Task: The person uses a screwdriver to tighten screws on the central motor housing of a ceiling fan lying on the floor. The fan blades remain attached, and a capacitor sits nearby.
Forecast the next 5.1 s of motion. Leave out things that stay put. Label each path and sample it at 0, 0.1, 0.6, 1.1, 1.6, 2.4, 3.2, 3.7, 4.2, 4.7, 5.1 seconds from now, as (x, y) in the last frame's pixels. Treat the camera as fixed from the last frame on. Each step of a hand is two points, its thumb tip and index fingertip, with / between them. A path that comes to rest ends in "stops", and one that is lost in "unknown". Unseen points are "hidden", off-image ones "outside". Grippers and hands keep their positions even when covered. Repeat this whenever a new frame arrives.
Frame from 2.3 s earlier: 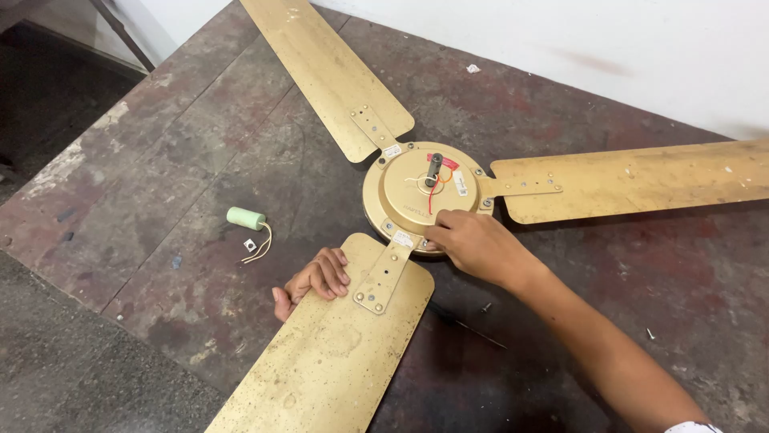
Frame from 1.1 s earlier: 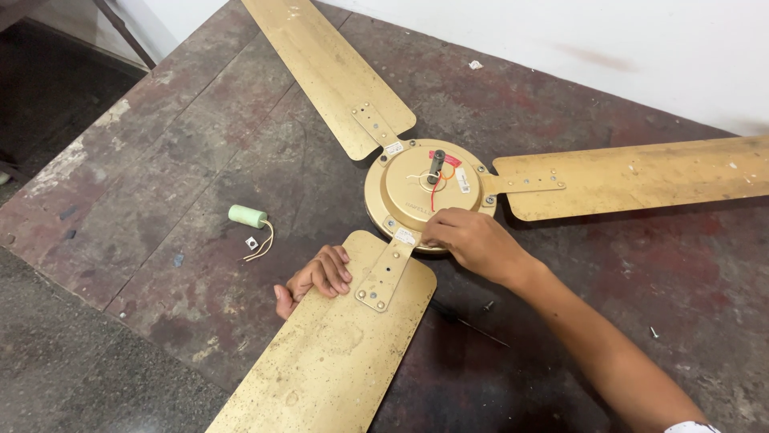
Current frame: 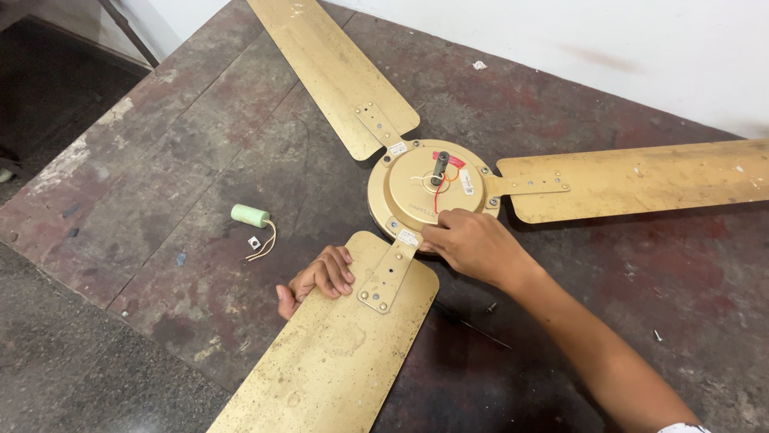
right hand: (421, 250)/(437, 239) (422, 249)/(435, 240) (417, 243)/(432, 237) (434, 242)/(429, 231) (444, 239)/(428, 230) (436, 246)/(441, 236) (426, 244)/(443, 236) (438, 239)/(431, 233) (446, 239)/(433, 237) (443, 237)/(429, 234) (442, 240)/(423, 229)

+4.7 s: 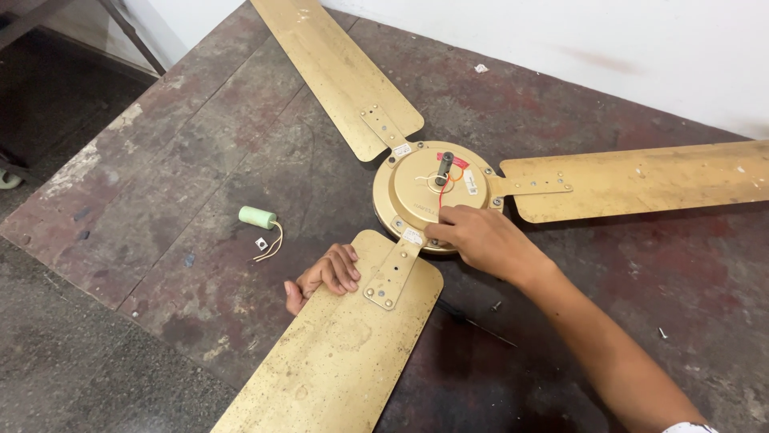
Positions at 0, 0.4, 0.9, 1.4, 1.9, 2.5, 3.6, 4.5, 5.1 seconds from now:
right hand: (449, 238)/(434, 234) (447, 240)/(428, 229) (436, 243)/(436, 230) (442, 241)/(428, 229) (442, 239)/(425, 228) (434, 244)/(438, 234) (444, 237)/(433, 236) stops

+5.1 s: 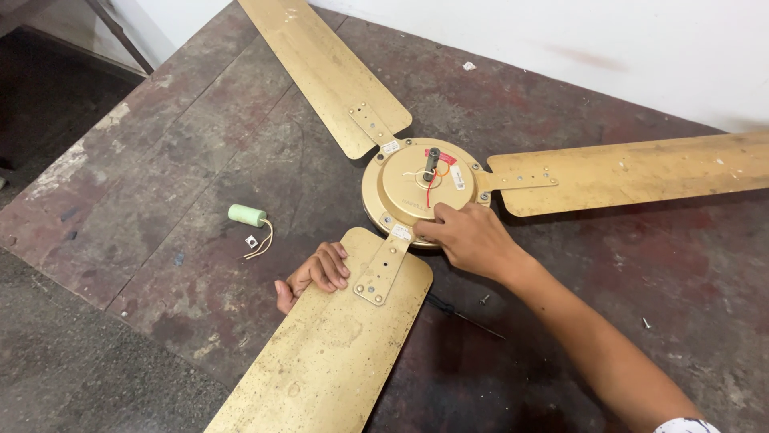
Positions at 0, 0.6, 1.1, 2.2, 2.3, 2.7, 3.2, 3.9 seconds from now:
black-handled screwdriver: (459, 314) (459, 314) (439, 294) (455, 197) (455, 197) (451, 198) stops
right hand: (437, 233)/(420, 232) (436, 235)/(435, 229) (434, 304)/(436, 283) (472, 191)/(462, 153) (469, 194)/(459, 157) (465, 194)/(452, 162) (460, 196)/(444, 166) (433, 204)/(455, 187)

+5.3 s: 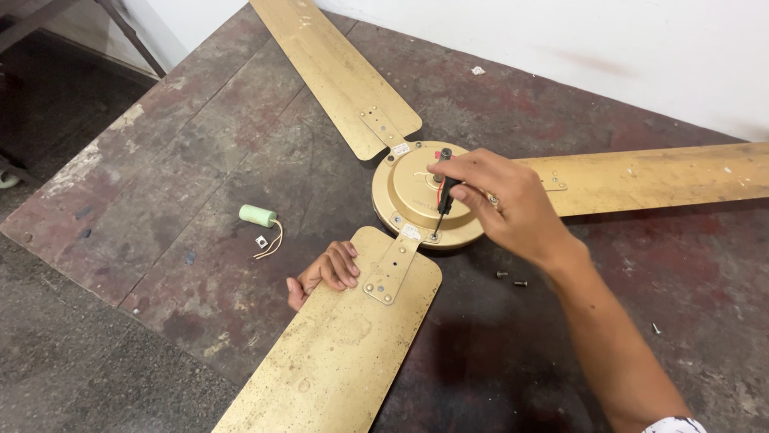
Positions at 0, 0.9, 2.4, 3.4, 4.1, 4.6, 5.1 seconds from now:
black-handled screwdriver: (446, 201) (463, 198) (566, 96) (565, 116) (483, 199) (475, 200) (469, 199)
right hand: (452, 192)/(439, 167) (464, 179)/(485, 178) (565, 124)/(575, 117) (567, 122)/(568, 113) (497, 193)/(495, 166) (485, 191)/(480, 163) (477, 188)/(476, 168)

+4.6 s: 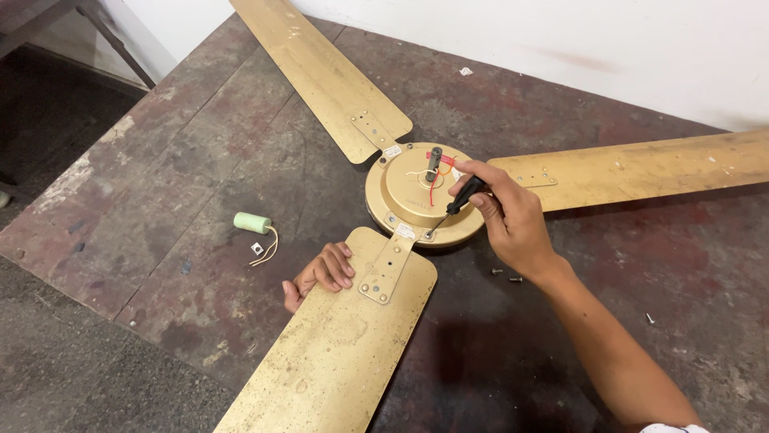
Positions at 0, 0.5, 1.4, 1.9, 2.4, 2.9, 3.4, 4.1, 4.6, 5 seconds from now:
black-handled screwdriver: (459, 201) (453, 200) (440, 203) (453, 199) (457, 196) (454, 201) stops
right hand: (469, 192)/(463, 165) (462, 188)/(460, 170) (429, 200)/(442, 189) (463, 195)/(438, 162) (453, 192)/(458, 174) (447, 196)/(437, 161) (451, 192)/(439, 185) (452, 185)/(459, 172) (454, 197)/(437, 183) (453, 186)/(448, 180)

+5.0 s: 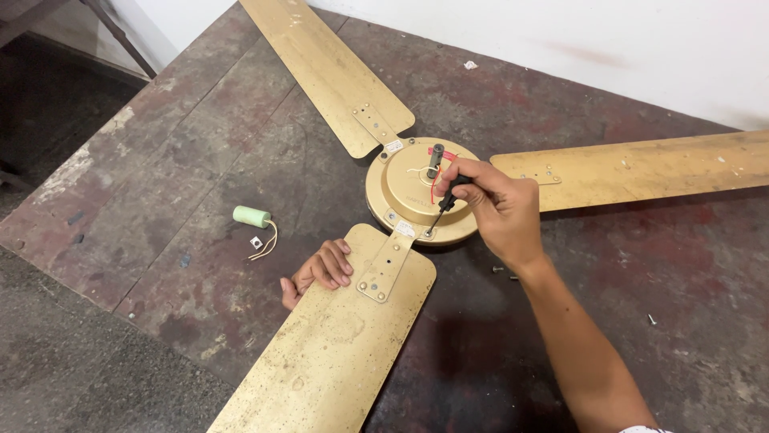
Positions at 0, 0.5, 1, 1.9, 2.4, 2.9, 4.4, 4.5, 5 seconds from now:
black-handled screwdriver: (449, 198) (450, 198) (439, 205) (436, 206) (455, 218) (455, 208) (451, 208) (445, 209) (438, 203)
right hand: (452, 184)/(447, 177) (460, 173)/(451, 180) (448, 150)/(471, 186) (441, 133)/(460, 179) (524, 166)/(492, 203) (523, 133)/(495, 174) (477, 141)/(499, 180) (461, 146)/(488, 180) (451, 125)/(472, 167)

